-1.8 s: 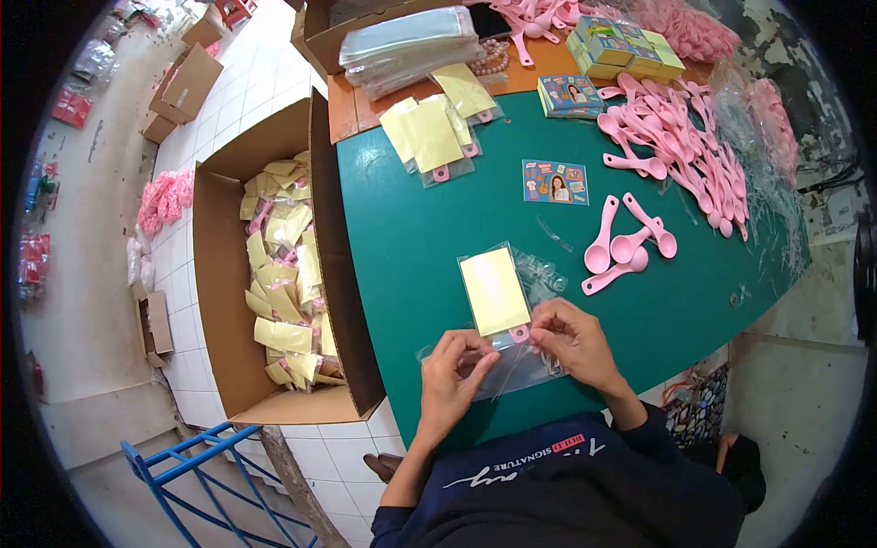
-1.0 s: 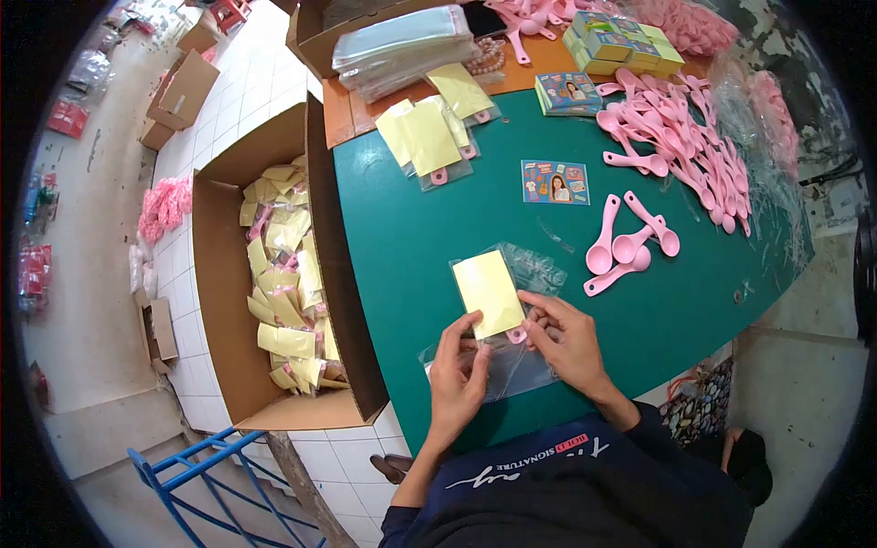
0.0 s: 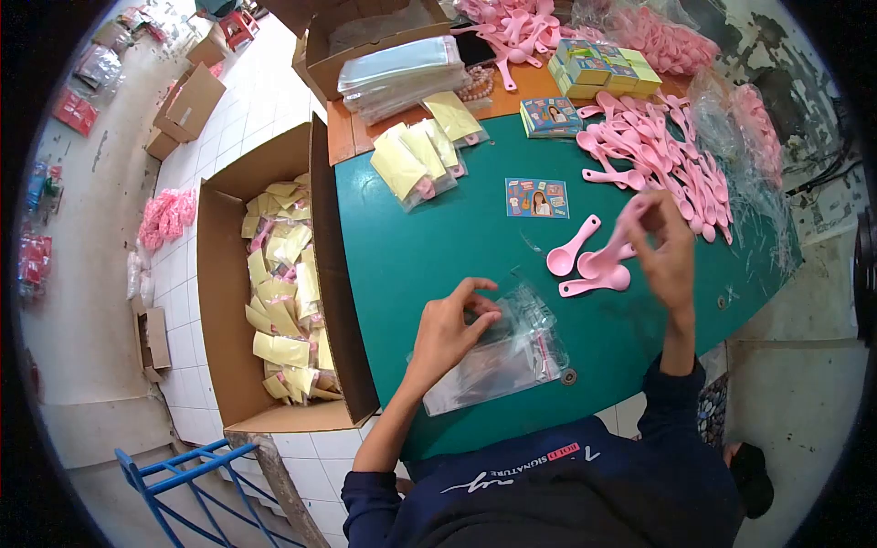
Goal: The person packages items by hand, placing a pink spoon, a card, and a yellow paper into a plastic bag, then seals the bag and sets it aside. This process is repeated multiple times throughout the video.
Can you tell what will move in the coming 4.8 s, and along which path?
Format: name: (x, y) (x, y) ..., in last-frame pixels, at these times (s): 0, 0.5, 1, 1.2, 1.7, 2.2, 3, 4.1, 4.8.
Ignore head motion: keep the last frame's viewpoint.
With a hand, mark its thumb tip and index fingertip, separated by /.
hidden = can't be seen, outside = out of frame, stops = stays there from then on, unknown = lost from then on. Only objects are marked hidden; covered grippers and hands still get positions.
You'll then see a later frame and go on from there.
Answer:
pink plastic spoon: (623, 230) (547, 266) (520, 277) (509, 291) (498, 313) (467, 337) (470, 322) (477, 361) (480, 343)
picture card with yellow back: (537, 199) (537, 199) (537, 199) (537, 199) (537, 199) (539, 198) (530, 276) (481, 341) (457, 297)
clear plastic bag: (502, 322) (484, 317) (478, 321) (481, 314) (487, 312) (473, 336) (485, 312) (490, 348) (460, 307)
left hand: (497, 316)/(493, 295) (483, 321)/(474, 304) (476, 326)/(469, 301) (475, 322)/(471, 292) (465, 315)/(482, 309) (439, 335)/(461, 326) (475, 297)/(483, 292) (454, 373)/(433, 300) (447, 373)/(427, 330)
right hand: (628, 217)/(631, 204) (570, 248)/(576, 227) (550, 256)/(557, 237) (533, 273)/(538, 247) (529, 262)/(515, 236) (559, 213)/(557, 186) (579, 271)/(557, 236) (520, 346)/(529, 350) (476, 386)/(474, 368)

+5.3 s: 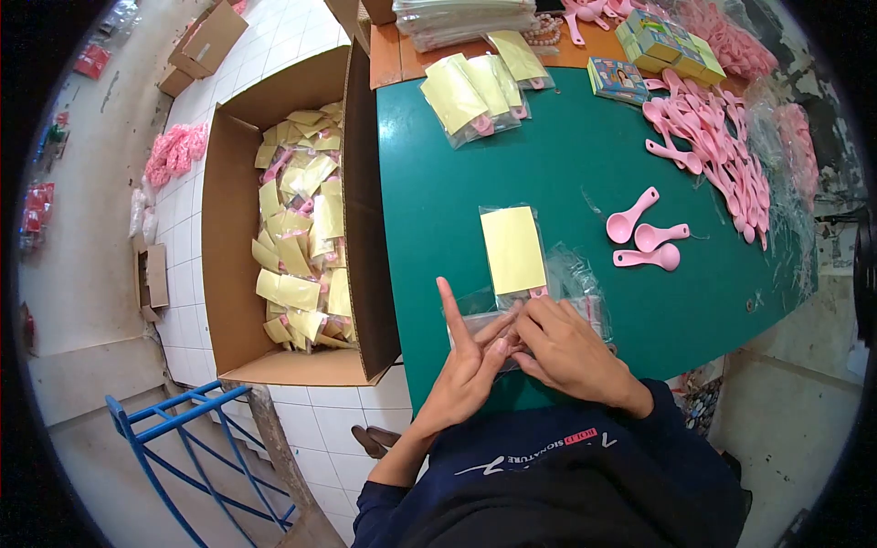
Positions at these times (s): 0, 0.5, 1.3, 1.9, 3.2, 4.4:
pink plastic spoon: (539, 292) (546, 297) (553, 296) (563, 299) (570, 294) (556, 294)
picture card with yellow back: (513, 249) (532, 247) (539, 247) (543, 256) (548, 250) (536, 248)
clear plastic bag: (515, 262) (532, 261) (539, 260) (545, 267) (549, 263) (537, 261)
left hand: (497, 336)/(439, 285) (503, 317)/(450, 260) (518, 322)/(462, 264) (523, 329)/(476, 267) (524, 317)/(463, 266) (517, 320)/(500, 269)
right hand: (517, 359)/(518, 337) (545, 378)/(544, 361) (534, 370)/(532, 350) (539, 359)/(537, 336) (557, 369)/(556, 355) (723, 279)/(727, 276)

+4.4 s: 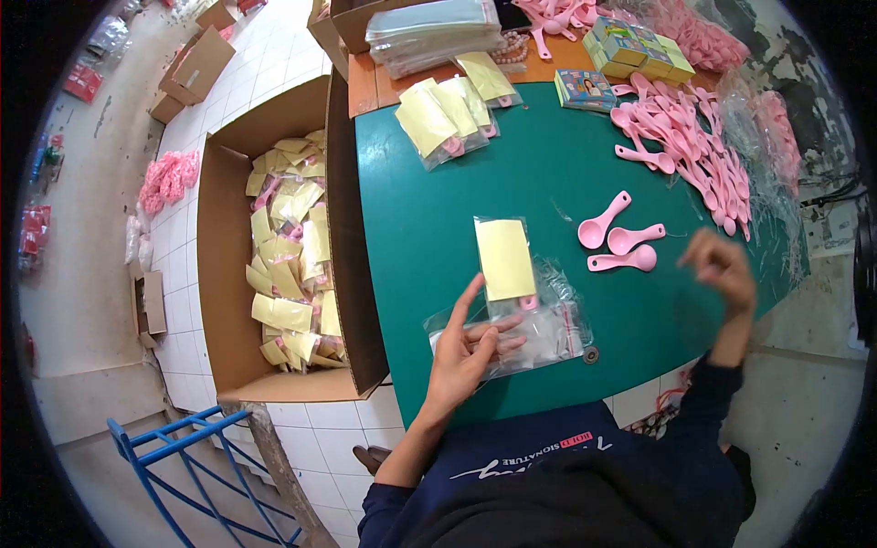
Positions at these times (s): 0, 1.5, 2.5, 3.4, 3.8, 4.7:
pink plastic spoon: (529, 301) (532, 311) (515, 167) stops
pink plastic spoon: (604, 221) (604, 221) (610, 219) (582, 252) (586, 242) (519, 269)
picture card with yellow back: (506, 259) (504, 272) (500, 129) stops
clear plastic bag: (507, 271) (505, 277) (500, 135) stops
clear plastic bag: hidden hidden (524, 327) (522, 285) (531, 288) (522, 269)
left hand: (494, 328)/(475, 282) (497, 317)/(487, 308) (519, 297)/(517, 262) (508, 289)/(504, 269) (518, 298)/(521, 268) (493, 234)/(530, 235)
right hand: (698, 272)/(702, 269) (543, 299)/(547, 298) (634, 222)/(627, 200) (624, 229)/(629, 215) (627, 216)/(636, 200) (586, 76)/(595, 81)

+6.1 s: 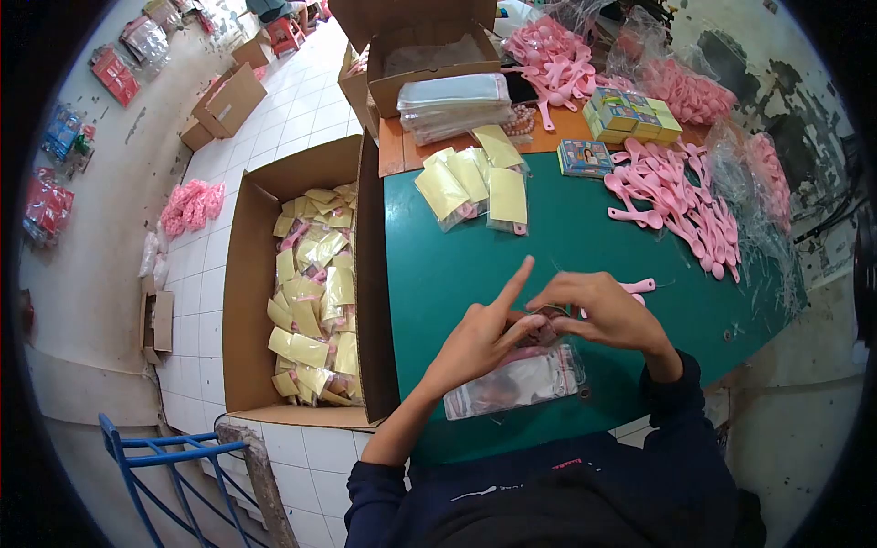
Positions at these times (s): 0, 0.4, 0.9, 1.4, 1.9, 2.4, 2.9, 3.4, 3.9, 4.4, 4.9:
pink plastic spoon: (534, 329) (520, 348) (526, 292) (520, 304) (515, 314) (510, 324) (516, 336) (517, 331) (516, 334) (509, 274) (478, 216)
picture card with yellow back: (551, 316) (530, 330) (517, 278) (483, 286) (486, 299) (485, 292) (491, 301) (485, 296) (483, 297) (478, 238) (457, 187)
clear plastic bag: (537, 330) (535, 340) (536, 298) (486, 298) (487, 310) (488, 304) (493, 309) (486, 303) (485, 303) (479, 244) (457, 192)
left hand: (540, 319)/(531, 265) (495, 361)/(497, 298) (478, 320)/(459, 276) (472, 362)/(452, 320) (477, 342)/(461, 299) (479, 345)/(500, 340) (478, 354)/(477, 341) (487, 341)/(479, 337) (480, 337)/(474, 329) (475, 281)/(454, 245) (517, 343)/(506, 326)
right hand: (549, 330)/(546, 311) (561, 323)/(560, 314) (543, 307)/(548, 294) (494, 369)/(491, 350) (516, 389)/(518, 374) (636, 298)/(643, 262) (529, 345)/(526, 332) (522, 318)/(525, 319) (518, 319)/(514, 305) (540, 280)/(531, 244) (645, 292)/(646, 283)

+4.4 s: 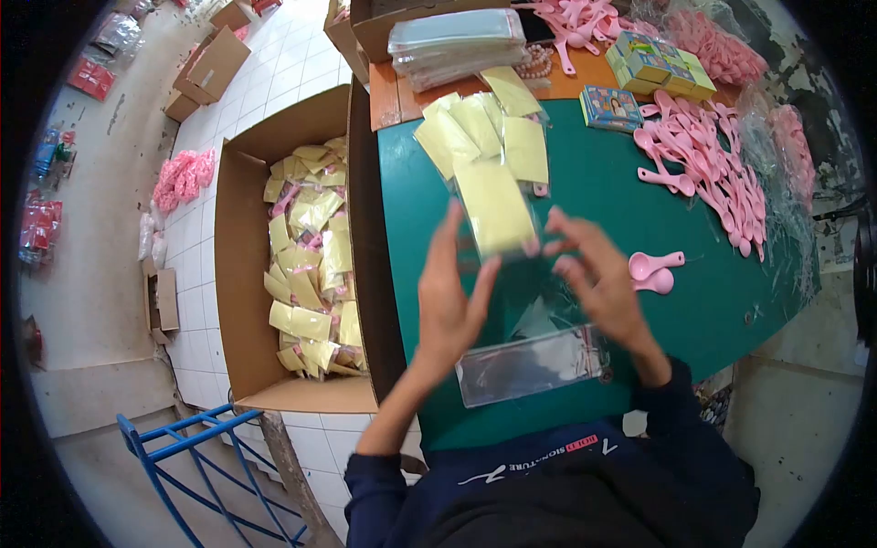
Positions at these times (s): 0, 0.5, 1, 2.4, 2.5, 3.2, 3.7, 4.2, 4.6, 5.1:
pink plastic spoon: (530, 248) (490, 177) stops
pink plastic spoon: (655, 263) (659, 264) (625, 272) (551, 401) (502, 418) (507, 345) (532, 336) (529, 349) (522, 316) (525, 302)
picture card with yellow back: (493, 205) (465, 143) stops
picture card with yellow back: hidden hidden hidden (624, 107) (624, 107) (609, 137) (589, 304) (568, 334) (545, 306) (540, 281)
clear plastic bag: (495, 211) (466, 149) stops
clear plastic bag: (528, 366) (538, 362) (547, 318) (567, 438) (520, 457) (510, 341) (541, 343) (525, 361) (528, 325) (534, 299)
left hand: (491, 262)/(466, 219) (538, 326)/(526, 307) (548, 316)/(542, 303) (523, 376)/(546, 339) (521, 376)/(552, 366) (469, 296)/(501, 299) (519, 304)/(535, 295) (543, 325)/(550, 290) (529, 305)/(520, 254) (492, 291)/(458, 227)
right hand: (568, 262)/(560, 219) (676, 271)/(678, 260) (658, 268)/(665, 259) (731, 157)/(735, 153) (677, 117)/(679, 112) (637, 131)/(641, 125) (613, 288)/(619, 271) (592, 322)/(597, 305) (551, 309)/(549, 287) (562, 280)/(578, 270)

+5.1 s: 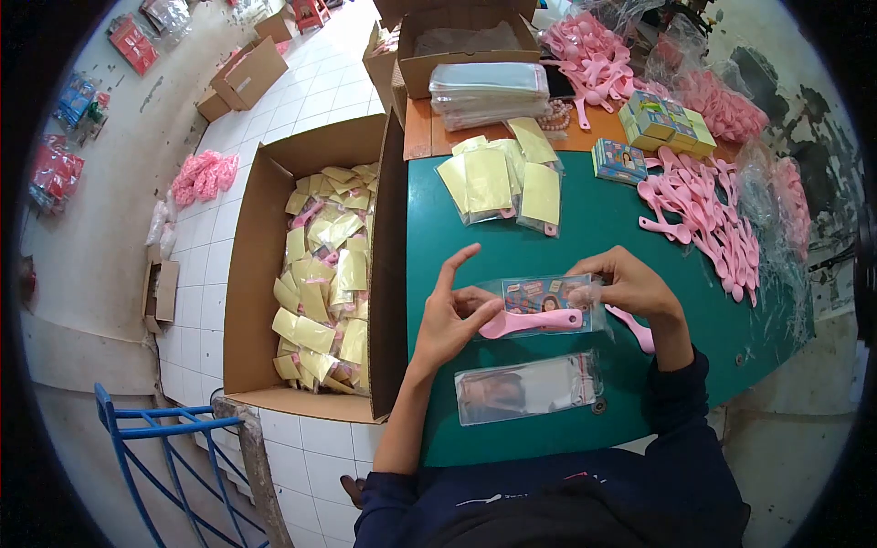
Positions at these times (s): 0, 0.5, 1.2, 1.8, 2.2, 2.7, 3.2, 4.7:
pink plastic spoon: (530, 322) (526, 305) (533, 331) (534, 331) (536, 332) (531, 342) (530, 355) (524, 360)
picture card with yellow back: (545, 301) (518, 285) (522, 288) (521, 292) (520, 291) (523, 298) (523, 311) (522, 315)
clear plastic bag: (543, 306) (534, 290) (522, 301) (522, 303) (522, 303) (522, 309) (521, 321) (521, 321)
left hand: (502, 309)/(476, 251) (495, 304)/(472, 249) (505, 355)/(497, 314) (497, 355)/(491, 320) (486, 349)/(484, 324) (503, 362)/(505, 342) (503, 380)/(511, 378) (539, 393)/(541, 393)
right hand: (566, 299)/(580, 293) (571, 295)/(564, 287) (530, 373)/(531, 354) (521, 378)/(523, 363) (519, 374)/(519, 365) (695, 293)/(694, 288) (550, 364)/(552, 344) (545, 368)/(544, 355)

